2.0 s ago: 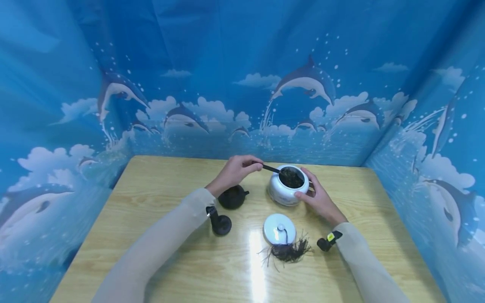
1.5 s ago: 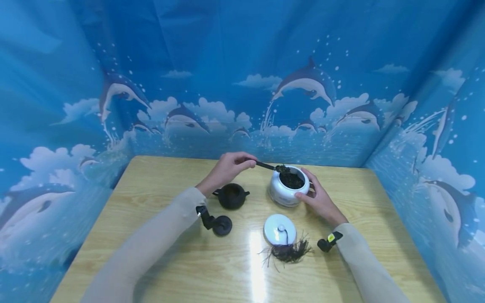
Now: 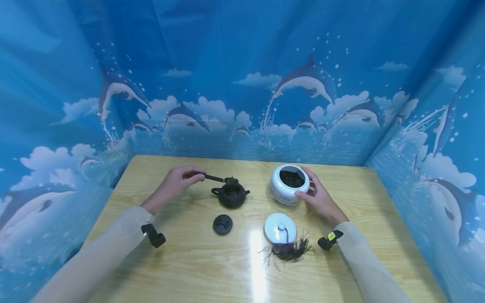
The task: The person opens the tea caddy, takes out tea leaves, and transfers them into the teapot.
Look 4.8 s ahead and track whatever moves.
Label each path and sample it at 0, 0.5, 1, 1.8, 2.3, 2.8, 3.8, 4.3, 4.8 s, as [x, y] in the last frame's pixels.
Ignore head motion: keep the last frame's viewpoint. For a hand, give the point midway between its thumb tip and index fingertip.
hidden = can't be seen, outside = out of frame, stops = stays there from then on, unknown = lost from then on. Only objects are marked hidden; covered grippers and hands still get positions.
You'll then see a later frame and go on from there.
dark tea scoop: [218, 179] [218, 185] [217, 180] [226, 180] [256, 170] [276, 170] stops
left hand: [206, 175] [206, 179] [209, 178] [214, 173] [242, 165] [267, 166] [283, 177] [279, 174] [271, 167]

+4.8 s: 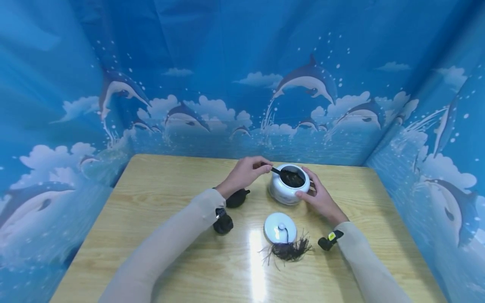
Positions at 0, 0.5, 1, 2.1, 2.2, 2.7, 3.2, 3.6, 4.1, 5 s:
dark tea scoop: [280, 173] [278, 171] [276, 172] [253, 166] [250, 166] [236, 171] [225, 177] [218, 181] [215, 184] [217, 179]
left hand: [272, 166] [267, 164] [264, 165] [238, 161] [234, 161] [220, 166] [210, 171] [203, 176] [203, 178] [207, 178]

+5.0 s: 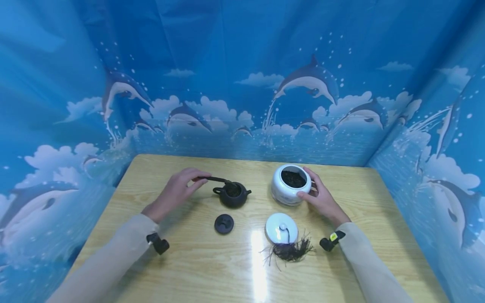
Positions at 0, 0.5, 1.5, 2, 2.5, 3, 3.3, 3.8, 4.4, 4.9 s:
dark tea scoop: [218, 179] [215, 181] [206, 174] [188, 167] [181, 172] [181, 175] [183, 177] stops
left hand: [208, 178] [204, 177] [191, 171] [174, 166] [168, 172] [168, 177] [169, 181] [172, 184] [172, 185] [176, 177]
right hand: [301, 179] [301, 179] [301, 179] [301, 179] [301, 179] [301, 178] [301, 178] [301, 178] [302, 179] [308, 170]

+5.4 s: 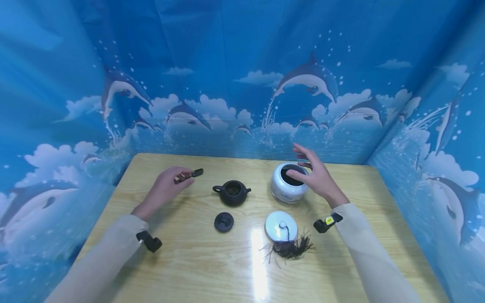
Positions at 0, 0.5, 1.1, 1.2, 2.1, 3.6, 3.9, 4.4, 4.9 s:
small black teapot lid: [224, 222] [224, 222] [224, 222] [224, 222] [224, 222] [225, 192] [229, 186] [233, 187] [233, 188]
left hand: [192, 176] [207, 184] [220, 202] [222, 205] [224, 222] [225, 192] [228, 184] [233, 186] [234, 187]
right hand: [291, 157] [263, 164] [243, 179] [241, 181] [237, 190] stops

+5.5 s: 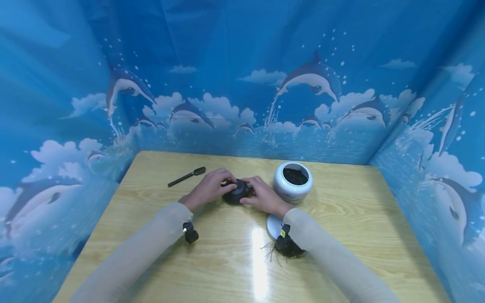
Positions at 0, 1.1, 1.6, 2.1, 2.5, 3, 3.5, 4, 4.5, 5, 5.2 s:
white tea caddy lid with tassel: [277, 226] [277, 226] [277, 226] [277, 226] [284, 226] [284, 227] [282, 225] [280, 222] [278, 214] [279, 190] [284, 184]
left hand: [236, 185] [256, 186] [267, 193] [278, 206] [287, 221] [288, 226] [285, 225] [282, 221] [279, 214] [280, 191] [283, 185]
right hand: [240, 189] [269, 159] [293, 161] [304, 173] [302, 177] stops

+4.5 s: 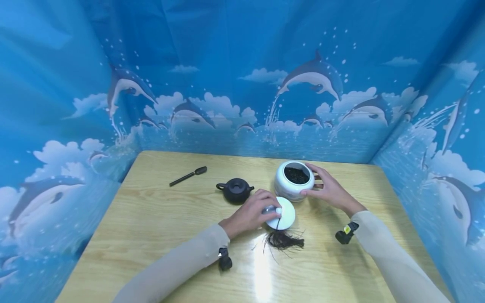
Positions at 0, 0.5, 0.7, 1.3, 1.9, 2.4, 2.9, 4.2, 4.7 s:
white tea caddy lid with tassel: [280, 213] [280, 189] [285, 182] [294, 174] [297, 170] [298, 171] stops
left hand: [280, 213] [281, 190] [285, 184] [294, 174] [299, 169] [302, 169] stops

